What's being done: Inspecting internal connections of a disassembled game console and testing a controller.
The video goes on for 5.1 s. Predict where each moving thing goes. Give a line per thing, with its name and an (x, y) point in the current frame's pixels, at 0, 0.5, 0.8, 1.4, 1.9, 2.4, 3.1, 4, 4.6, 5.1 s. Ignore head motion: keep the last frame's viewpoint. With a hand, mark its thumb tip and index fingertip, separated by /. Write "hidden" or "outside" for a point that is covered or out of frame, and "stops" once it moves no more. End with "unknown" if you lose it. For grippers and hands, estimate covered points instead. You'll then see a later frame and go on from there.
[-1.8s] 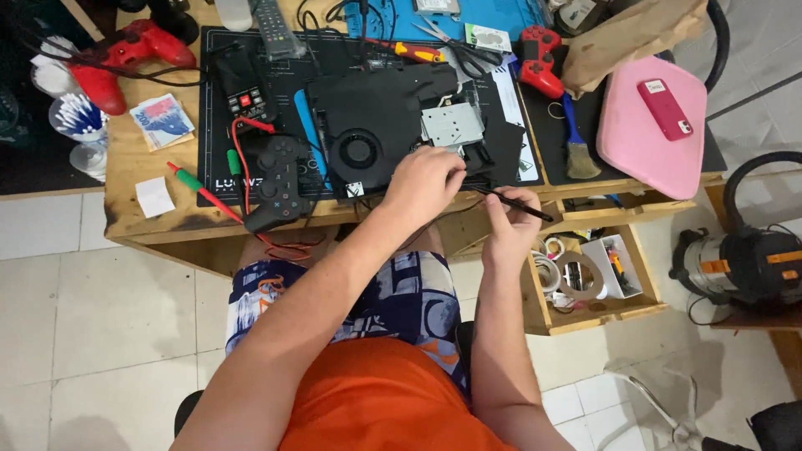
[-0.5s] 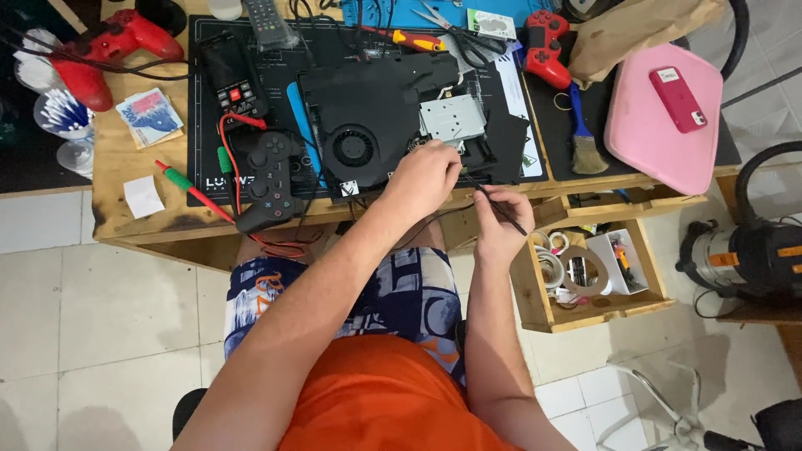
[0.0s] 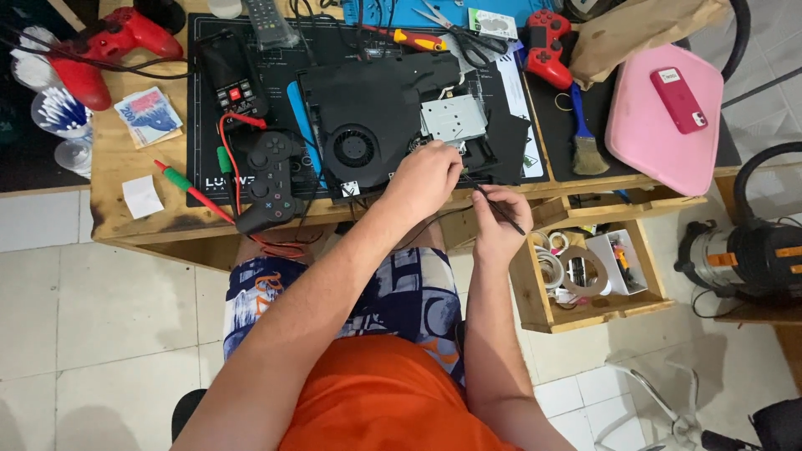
black tweezers: (499, 208) (498, 208) (497, 208) (497, 208) (494, 208) (512, 208) hidden hidden (351, 84) (351, 84)
left hand: (457, 162)/(449, 177) (458, 161)/(450, 178) (459, 162)/(449, 177) (457, 161)/(449, 178) (457, 162)/(448, 178) (461, 164)/(461, 167) (417, 218)/(415, 211) (397, 206)/(396, 202) (357, 212)/(362, 220) (327, 260)/(341, 269)
right hand: (473, 191)/(490, 198) (474, 191)/(489, 198) (474, 191)/(489, 198) (473, 191)/(488, 199) (472, 191)/(487, 199) (491, 188)/(508, 199) (358, 74)/(359, 72) (359, 77)/(355, 63) (372, 219)/(371, 247) (352, 284)/(358, 283)

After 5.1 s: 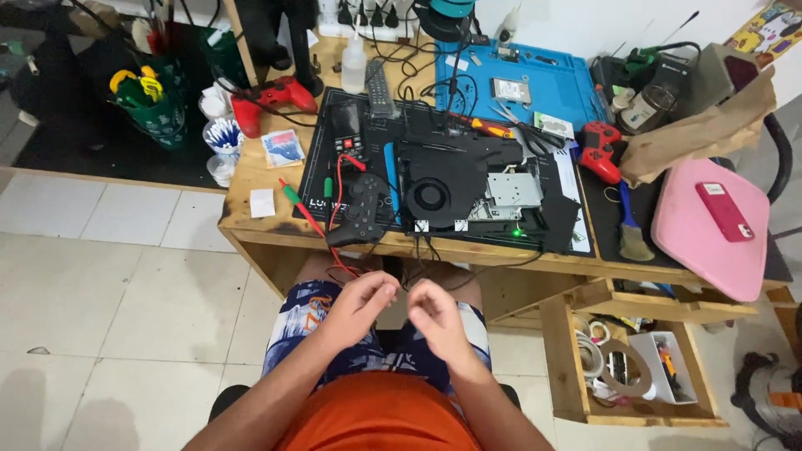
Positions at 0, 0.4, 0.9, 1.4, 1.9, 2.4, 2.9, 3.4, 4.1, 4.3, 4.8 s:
left hand: (391, 282)/(399, 294) (415, 315)/(422, 266) (389, 321)/(430, 311) (408, 308)/(440, 320) (432, 340)/(453, 295) (435, 295)/(441, 324) (435, 306)/(422, 331) (420, 305)/(448, 325) (421, 293)/(433, 343) (427, 305)/(446, 312) (419, 303)/(433, 338)
right hand: (407, 307)/(410, 311) (392, 332)/(397, 281) (415, 385)/(371, 311) (418, 394)/(375, 313) (385, 360)/(392, 299) (375, 367)/(393, 289) (372, 376)/(386, 287) (408, 375)/(387, 300) (409, 404)/(386, 299) (438, 369)/(389, 317) (430, 388)/(383, 300)

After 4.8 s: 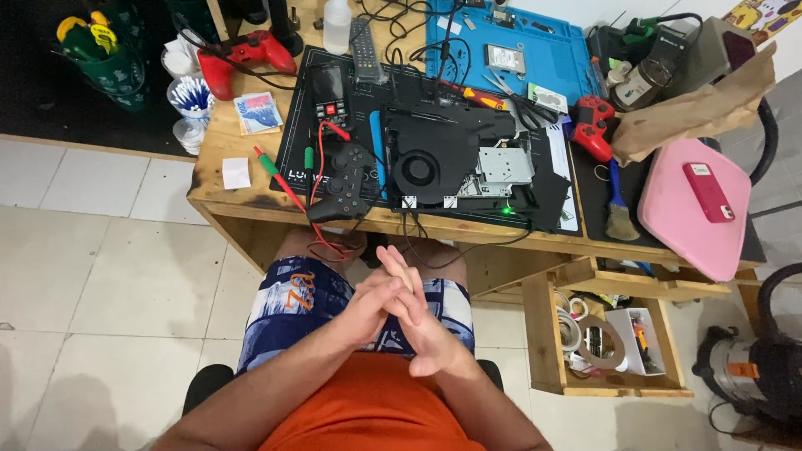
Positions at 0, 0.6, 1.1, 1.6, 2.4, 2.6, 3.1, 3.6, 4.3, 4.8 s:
left hand: (405, 283)/(418, 318) (401, 271)/(388, 322) stops
right hand: (415, 370)/(367, 279) (344, 368)/(367, 268) (345, 356)/(360, 273) (349, 350)/(356, 281) (348, 340)/(357, 271) stops

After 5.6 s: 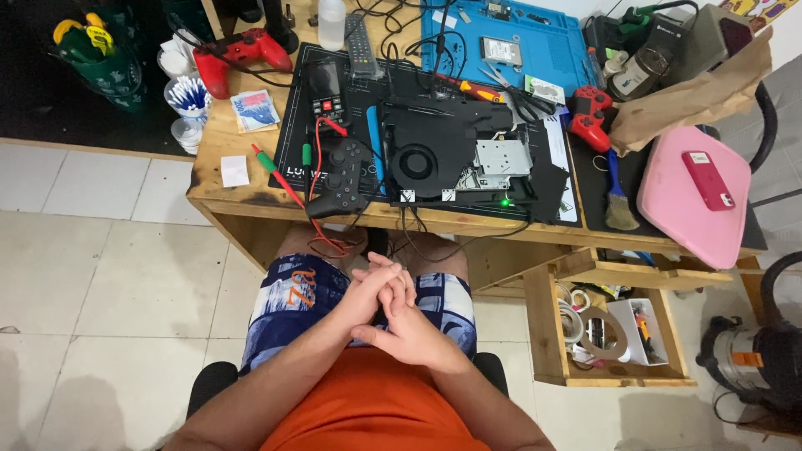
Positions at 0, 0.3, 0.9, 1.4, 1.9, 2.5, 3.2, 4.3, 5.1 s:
left hand: (403, 263)/(397, 310) (402, 263)/(395, 310) (405, 261)/(400, 310) (415, 260)/(411, 309) (416, 262)/(423, 291) (423, 273)/(429, 283) (405, 298)/(407, 300) (423, 293)/(424, 292) (396, 285)/(395, 279)
right hand: (348, 331)/(357, 266) (348, 332)/(358, 267) (350, 332)/(359, 265) (353, 331)/(359, 267) (351, 332)/(357, 272) (350, 334)/(360, 284) (343, 346)/(355, 296) (366, 316)/(363, 292) (369, 308)/(366, 287)

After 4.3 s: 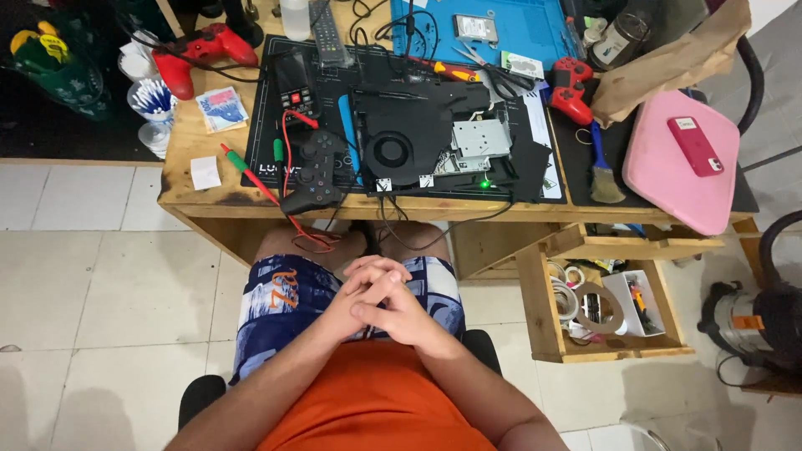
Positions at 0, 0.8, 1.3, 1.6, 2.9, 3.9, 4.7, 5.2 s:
left hand: (410, 283)/(412, 281) (384, 277)/(382, 271) (364, 280)/(361, 270) (361, 289)/(355, 275) (358, 287)/(351, 276) (356, 284)/(353, 270) (355, 283)/(355, 265) (355, 283)/(357, 264)
right hand: (348, 310)/(345, 286) (351, 302)/(347, 281) (369, 293)/(350, 287) (404, 286)/(406, 281) (365, 298)/(350, 288) stops

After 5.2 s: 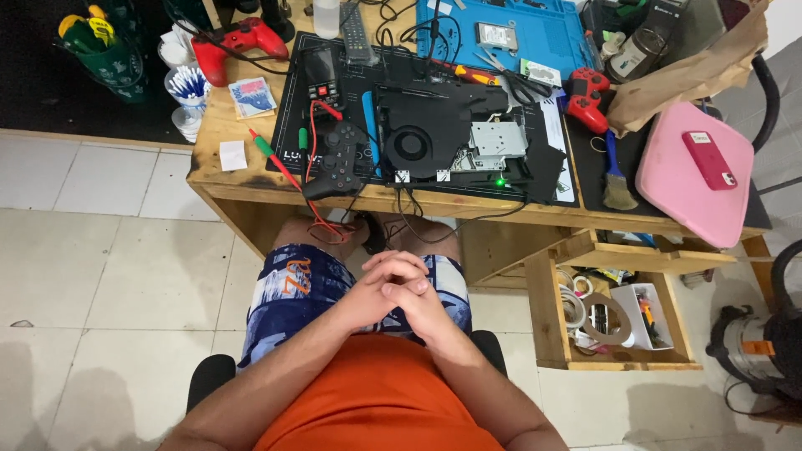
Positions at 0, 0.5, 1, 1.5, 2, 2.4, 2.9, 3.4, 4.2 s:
left hand: (367, 275)/(369, 256) (368, 273)/(372, 254) (370, 272)/(374, 251) (373, 270)/(378, 247) (375, 270)/(382, 245) (378, 270)/(384, 244) (381, 270)/(388, 243) (384, 271)/(391, 242) (389, 273)/(396, 240)

